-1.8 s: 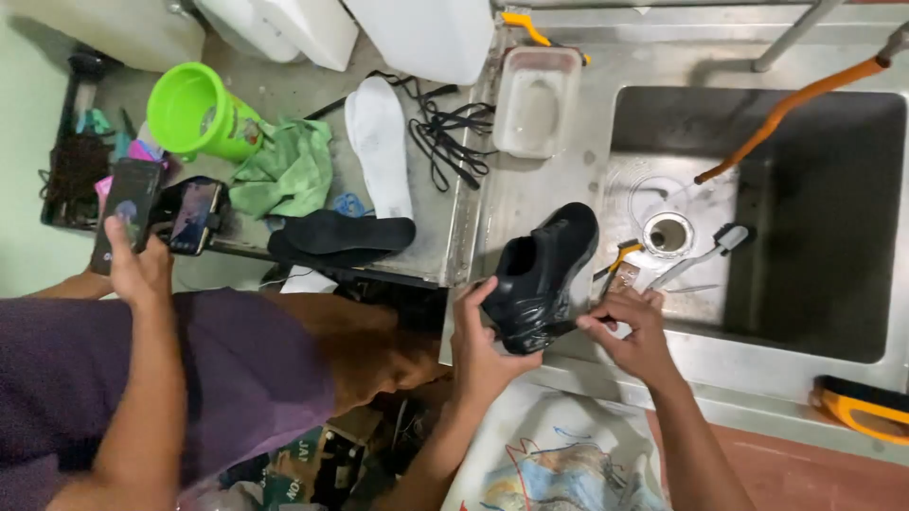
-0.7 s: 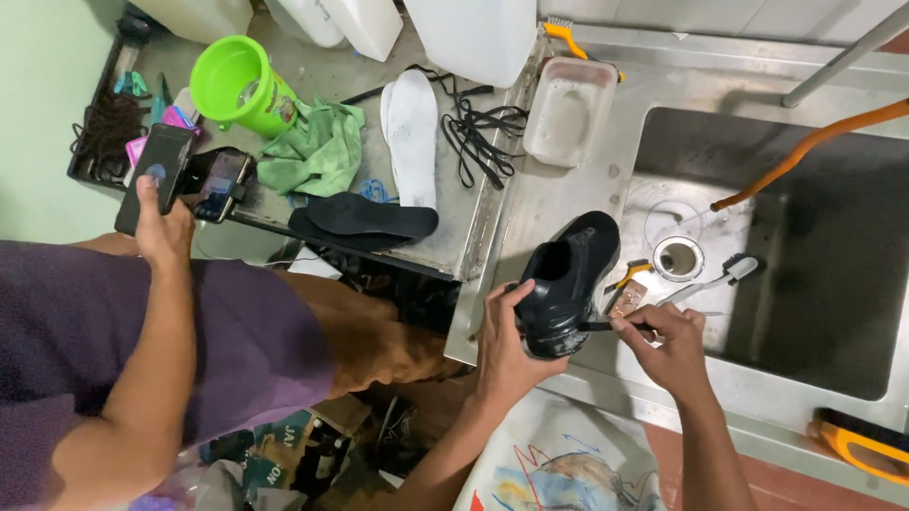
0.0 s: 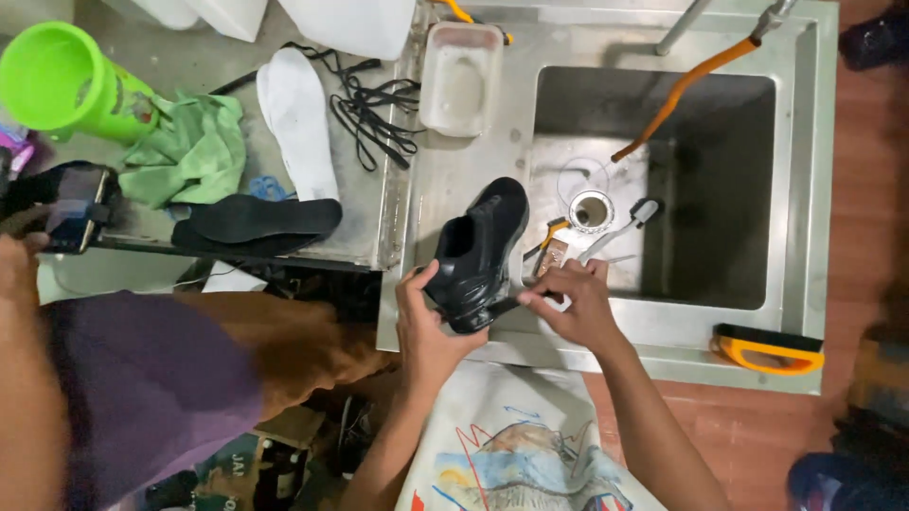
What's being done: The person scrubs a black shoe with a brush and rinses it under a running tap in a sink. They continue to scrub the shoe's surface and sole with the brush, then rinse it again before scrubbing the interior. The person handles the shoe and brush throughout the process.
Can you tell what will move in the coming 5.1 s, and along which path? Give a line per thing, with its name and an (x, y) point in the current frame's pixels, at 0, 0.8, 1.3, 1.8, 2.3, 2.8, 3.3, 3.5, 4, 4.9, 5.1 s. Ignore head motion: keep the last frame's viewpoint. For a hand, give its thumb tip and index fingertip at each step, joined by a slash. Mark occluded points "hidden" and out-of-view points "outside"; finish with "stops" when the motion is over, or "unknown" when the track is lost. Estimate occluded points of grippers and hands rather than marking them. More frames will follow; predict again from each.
black shoe: (477, 255) (471, 251) (461, 248) (461, 250) (472, 245) (477, 246) (469, 242) (465, 248) (464, 246) (451, 244) (448, 244)
small black brush: (520, 299) (505, 290) (491, 287) (490, 300) (512, 294) (521, 294) (503, 299) (494, 315) (485, 310) (508, 231) (499, 233)
left hand: (488, 327)/(436, 259) (480, 324)/(421, 264) (459, 324)/(408, 272) (470, 319)/(408, 262) (485, 315)/(425, 262) (487, 316)/(434, 259) (485, 318)/(422, 260) (485, 319)/(414, 260) (478, 325)/(412, 265) (449, 327)/(392, 271) (445, 323)/(395, 273)
right hand: (515, 298)/(531, 304) (500, 289)/(513, 296) (491, 286)/(499, 296) (476, 305)/(492, 311) (503, 297)/(514, 304) (513, 295)/(523, 303) (498, 297)/(509, 303) (487, 312)/(502, 314) (475, 308)/(493, 310) (507, 229)/(517, 237) (501, 228)/(502, 237)

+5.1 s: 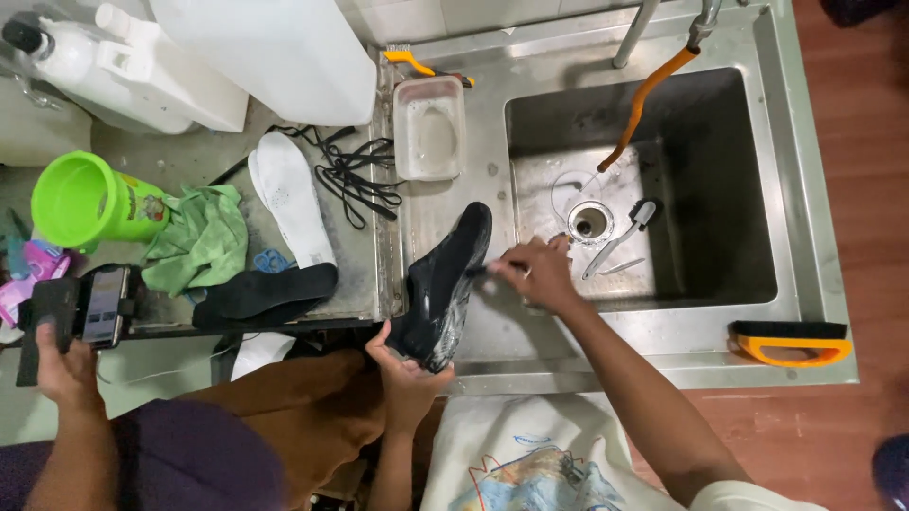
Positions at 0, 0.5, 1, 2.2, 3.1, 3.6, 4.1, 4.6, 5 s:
black shoe: (442, 288) (447, 287) (453, 293) (463, 266) (452, 251) (475, 225) (453, 235) (500, 256) (515, 268)
small black brush: (491, 268) (575, 275) (506, 324) (589, 219) (585, 202) (545, 147) (457, 123) (561, 241) (548, 289)
left hand: (450, 366)/(396, 325) (461, 362)/(401, 319) (479, 355)/(414, 326) (461, 270)/(415, 235) (450, 275)/(387, 253) (480, 253)/(422, 221) (484, 273)/(418, 214) (524, 286)/(473, 230) (536, 317)/(486, 253)
right hand: (491, 264)/(496, 271) (578, 272)/(577, 290) (479, 358)/(506, 324) (580, 253)/(581, 223) (585, 218)/(583, 202) (558, 164)/(549, 142) (472, 130)/(469, 126) (571, 244)/(570, 256) (534, 289)/(554, 288)

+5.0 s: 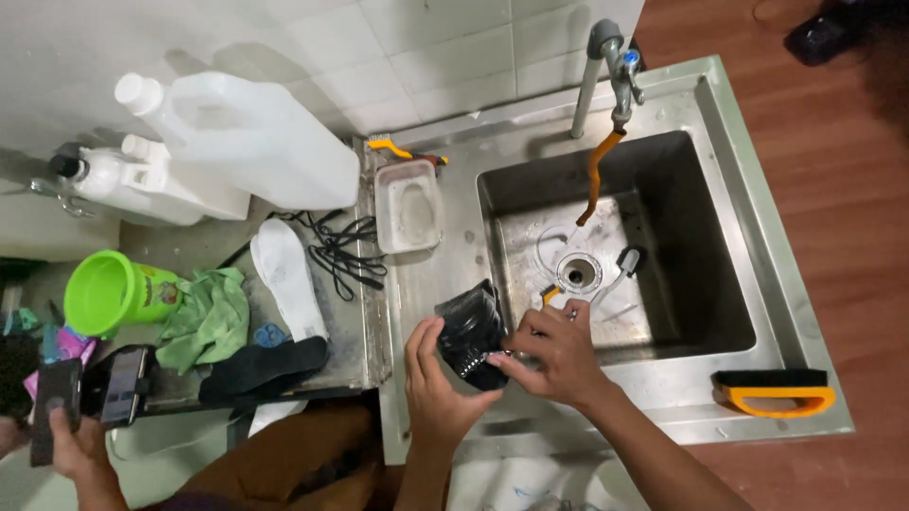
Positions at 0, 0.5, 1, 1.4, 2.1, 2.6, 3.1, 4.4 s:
black shoe: (473, 335) (456, 358) (443, 378) (446, 383) (437, 386) (431, 396) (430, 394) (435, 382)
small black brush: (503, 355) (507, 336) (490, 341) (487, 345) (485, 346) (483, 372) (496, 363) (490, 363)
left hand: (499, 381)/(441, 324) (487, 414)/(416, 358) (454, 424)/(407, 374) (457, 422)/(419, 369) (442, 427)/(401, 390) (434, 445)/(388, 416) (428, 443)/(386, 416) (441, 439)/(389, 394)
right hand: (488, 356)/(509, 353) (496, 344)/(509, 340) (474, 349)/(480, 348) (472, 357)/(480, 352) (464, 352)/(482, 365) (463, 375)/(486, 391) (479, 365)/(497, 385) (472, 367)/(482, 385)

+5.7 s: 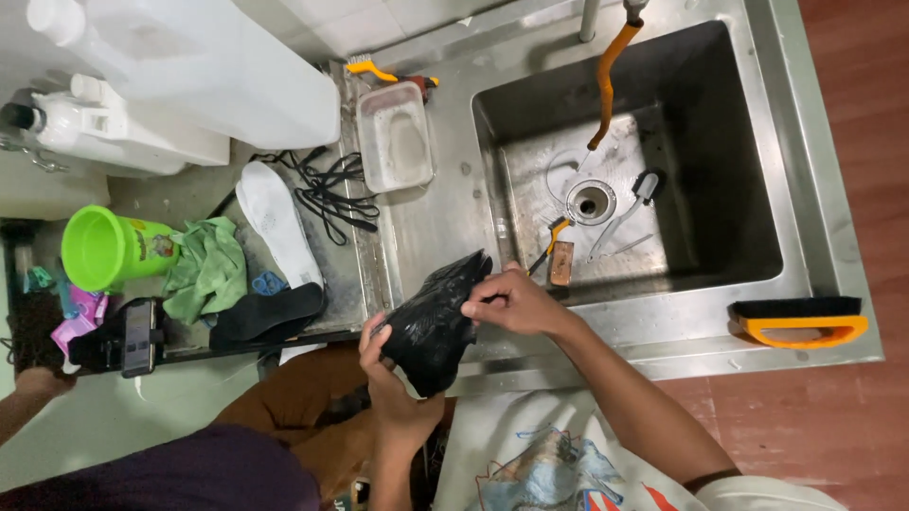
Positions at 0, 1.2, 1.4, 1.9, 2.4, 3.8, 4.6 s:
black shoe: (435, 324) (437, 329) (435, 329) (437, 332) (436, 340) (438, 334) (471, 328)
small black brush: (483, 302) (473, 303) (479, 309) (487, 316) (511, 279) (505, 290) (522, 317)
left hand: (438, 378)/(391, 332) (449, 365)/(404, 327) (447, 368)/(400, 329) (445, 382)/(397, 352) (439, 393)/(391, 373) (443, 387)/(395, 360) (500, 360)/(432, 326)
right hand: (462, 310)/(476, 325) (453, 317)/(462, 317) (457, 324)/(470, 330) (462, 319)/(478, 343) (498, 274)/(499, 292) (488, 291)/(490, 307) (476, 336)/(487, 321)

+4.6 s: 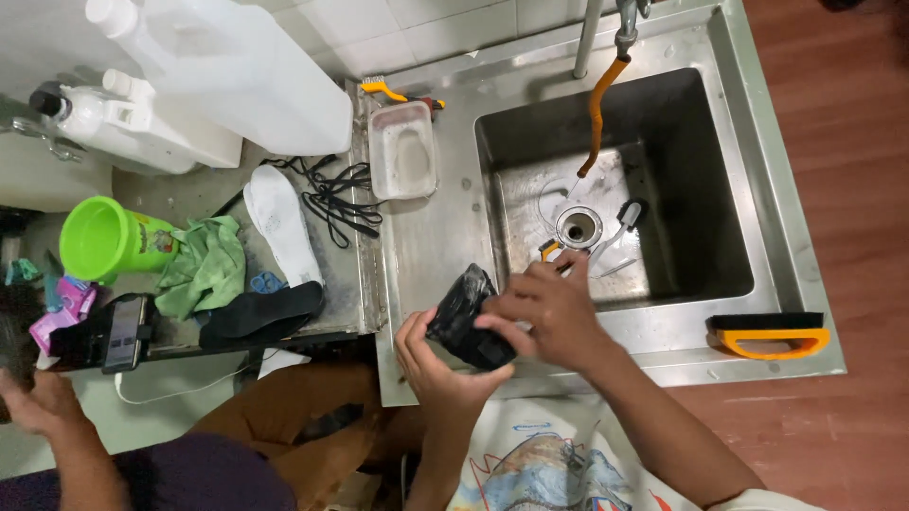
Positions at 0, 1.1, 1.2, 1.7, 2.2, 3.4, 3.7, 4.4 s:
black shoe: (470, 319) (466, 316) (471, 316) (475, 322) (467, 324) (435, 338) (431, 342) (419, 345)
small black brush: (520, 307) (512, 294) (526, 264) (515, 271) (508, 278) (486, 292) (490, 294) (478, 295)
left hand: (496, 352)/(433, 315) (493, 344)/(433, 307) (505, 342)/(433, 306) (505, 348)/(438, 316) (496, 358)/(427, 321) (460, 379)/(389, 341) (456, 386)/(385, 346) (431, 388)/(365, 350)
right hand: (476, 323)/(486, 311) (473, 323)/(491, 316) (488, 276)/(508, 277) (478, 286)/(504, 289) (475, 292)/(487, 297) (465, 297)/(488, 316) (469, 301)/(492, 317) (454, 305)/(480, 314)

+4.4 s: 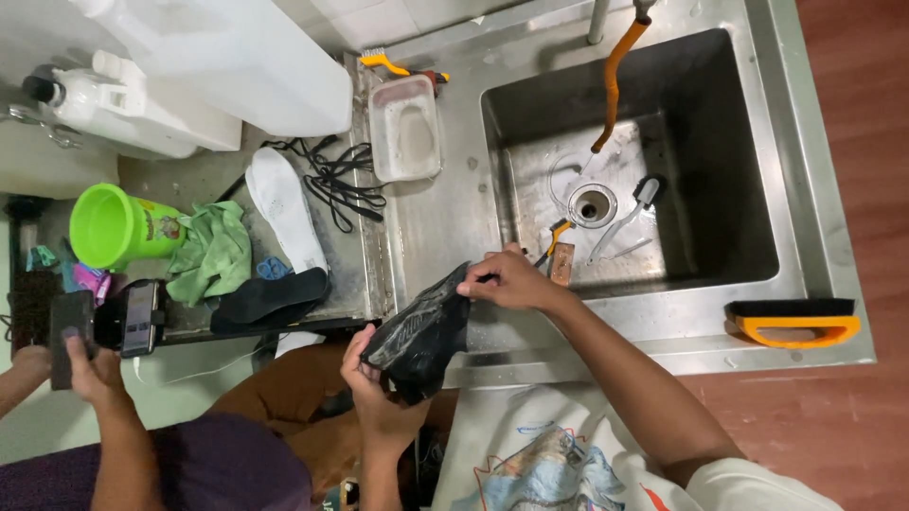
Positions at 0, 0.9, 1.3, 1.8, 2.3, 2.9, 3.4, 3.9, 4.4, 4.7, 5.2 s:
black shoe: (422, 334) (424, 339) (419, 339) (441, 328) (472, 307) (496, 300) (479, 301) (472, 292) (455, 297) (437, 314) (416, 356)
small black brush: (483, 281) (494, 277) (474, 294) (495, 288) (521, 274) (534, 289) (529, 275) (522, 248) (502, 247) (480, 273) (474, 296)
left hand: (435, 377)/(368, 339) (437, 383)/(374, 349) (427, 377)/(369, 345) (470, 369)/(409, 313) (501, 350)/(447, 281) (540, 339)/(473, 282) (528, 333)/(447, 284) (519, 322)/(430, 278) (487, 335)/(413, 280) (463, 352)/(397, 299) (424, 411)/(368, 370)
right hand: (459, 291)/(485, 300) (474, 278)/(494, 297) (447, 296)/(469, 318) (469, 290)/(484, 308) (502, 278)/(520, 282) (503, 293)/(525, 292) (499, 284)/(520, 289) (493, 252)/(514, 253) (472, 258)/(489, 267) (449, 284)/(464, 295) (450, 300)/(470, 312)

